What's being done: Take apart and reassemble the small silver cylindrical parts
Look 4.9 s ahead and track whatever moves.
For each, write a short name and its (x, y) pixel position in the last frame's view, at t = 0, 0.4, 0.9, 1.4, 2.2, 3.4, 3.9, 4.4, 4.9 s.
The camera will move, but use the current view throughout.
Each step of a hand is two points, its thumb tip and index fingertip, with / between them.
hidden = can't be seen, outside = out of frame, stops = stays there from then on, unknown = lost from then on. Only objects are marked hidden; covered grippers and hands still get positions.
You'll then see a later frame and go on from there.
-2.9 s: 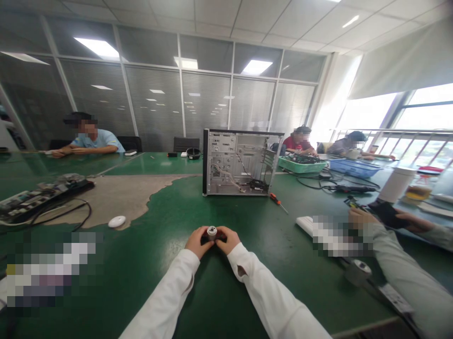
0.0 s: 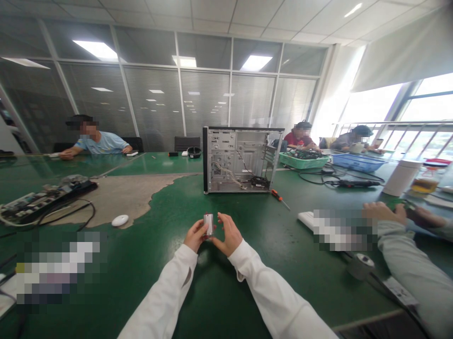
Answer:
silver metal cylinder: (208, 225) (208, 224) (216, 226) (218, 230) (217, 232) (213, 235) (212, 233) (208, 230) (209, 230)
small dark insert: hidden hidden hidden hidden hidden hidden (221, 222) (222, 234) (222, 234)
left hand: (208, 224)/(209, 219) (209, 225)/(208, 218) (216, 234)/(212, 222) (216, 238)/(215, 225) (213, 241)/(214, 229) (219, 243)/(218, 231) (217, 242)/(216, 230) (210, 239)/(208, 226) (210, 239)/(208, 225)
right hand: (214, 239)/(218, 216) (209, 236)/(214, 234) (216, 233)/(215, 227) (222, 223)/(216, 227) (216, 233)/(218, 223) (217, 231)/(212, 229) (223, 224)/(221, 224) (234, 232)/(230, 226) (233, 232)/(229, 226)

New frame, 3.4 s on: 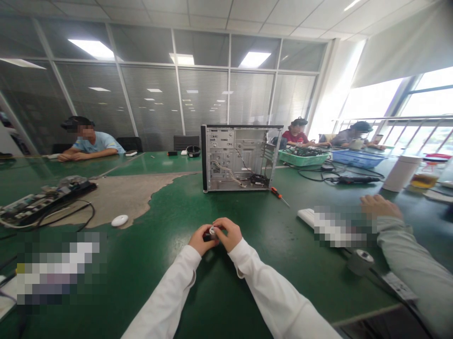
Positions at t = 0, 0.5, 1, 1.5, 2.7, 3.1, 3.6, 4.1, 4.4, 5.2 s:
silver metal cylinder: (212, 234) (211, 232) (207, 229) (208, 229) (220, 241) (310, 278) (367, 270) (359, 264) (345, 259) (345, 259)
small dark insert: hidden (221, 220) (222, 232) (222, 232) (222, 232) (222, 232) (222, 232) (222, 232) (222, 232) hidden
left hand: (218, 242)/(218, 229) (216, 240)/(216, 228) (210, 238)/(208, 225) (210, 238)/(208, 224) (211, 237)/(211, 225) stops
right hand: (217, 230)/(212, 228) (223, 223)/(220, 222) (234, 230)/(229, 224) (233, 230)/(229, 224) (220, 251)/(217, 237) (303, 283)/(306, 265) (356, 267)/(367, 252) (344, 259)/(351, 246) (244, 253)/(233, 239) (298, 268)/(288, 261)

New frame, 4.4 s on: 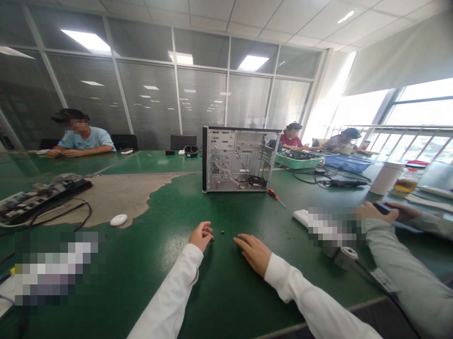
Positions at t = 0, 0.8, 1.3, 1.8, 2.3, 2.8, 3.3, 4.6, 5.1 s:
silver metal cylinder: (330, 247) (330, 247) (330, 247) (330, 247) (330, 247) (319, 240) (228, 231) (214, 229) (211, 229)
right hand: (245, 251)/(234, 238) (295, 265)/(285, 259) (348, 254)/(346, 248) (347, 249)/(349, 247) (341, 248)/(342, 238) (319, 238)/(313, 233) (228, 233)/(221, 219) (217, 234)/(213, 223) (216, 235)/(214, 222)

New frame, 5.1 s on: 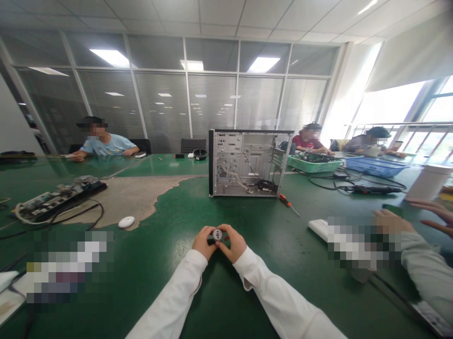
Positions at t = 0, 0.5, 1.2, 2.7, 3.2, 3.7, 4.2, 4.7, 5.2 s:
left hand: (216, 244)/(219, 233) (216, 240)/(219, 232) (217, 240)/(219, 226) (213, 229)/(214, 225) (215, 229)/(215, 223) (220, 237)/(217, 225) (222, 244)/(228, 233) (227, 252)/(224, 226) (210, 239)/(212, 226)
right hand: (220, 244)/(218, 230) (219, 240)/(220, 230) (219, 242)/(221, 229) (216, 246)/(222, 234) (218, 242)/(224, 234) (226, 234)/(228, 231) (228, 231)/(227, 230) (229, 232)/(233, 225) (225, 246)/(221, 224)

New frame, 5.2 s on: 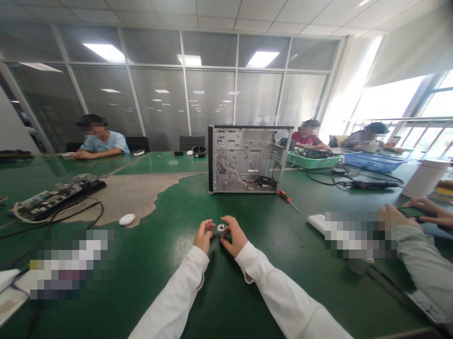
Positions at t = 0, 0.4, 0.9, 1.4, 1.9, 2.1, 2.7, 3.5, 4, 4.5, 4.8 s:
silver metal cylinder: (222, 233) (224, 235) (224, 235) (224, 235) (224, 235) (224, 235) (224, 235) (223, 234) (347, 274) (377, 275) (373, 275)
small dark insert: hidden hidden hidden (224, 226) (232, 233) stops
left hand: (211, 235)/(213, 223) (206, 233)/(209, 224) (199, 229)/(201, 222) stops
right hand: (226, 242)/(222, 220) (236, 231)/(235, 222) (236, 224)/(236, 221) (226, 227)/(223, 226) (235, 233)/(233, 232) (242, 234)/(236, 228) (250, 228)/(244, 225) (221, 242)/(221, 223) (332, 269)/(353, 257) (374, 283)/(404, 273) (292, 277)/(287, 256)

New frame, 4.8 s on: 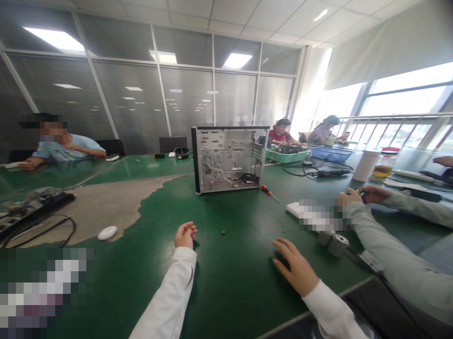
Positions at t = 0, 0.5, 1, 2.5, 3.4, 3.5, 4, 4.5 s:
silver metal cylinder: (325, 238) (325, 238) (325, 238) (325, 238) (258, 229) (234, 233) (207, 232) (210, 234)
left hand: (192, 230)/(193, 224) (192, 230)/(193, 224) (193, 231)/(194, 225) (192, 232)/(193, 225) (193, 232)/(195, 226) (195, 232)/(196, 226) (202, 234)/(205, 228) (204, 236)/(207, 231)
right hand: (278, 260)/(273, 243) (225, 237)/(219, 237) (314, 245)/(310, 238) (338, 239)/(339, 231) (261, 230)/(257, 220) (237, 233)/(234, 219) (214, 243)/(213, 219) (221, 240)/(211, 225)

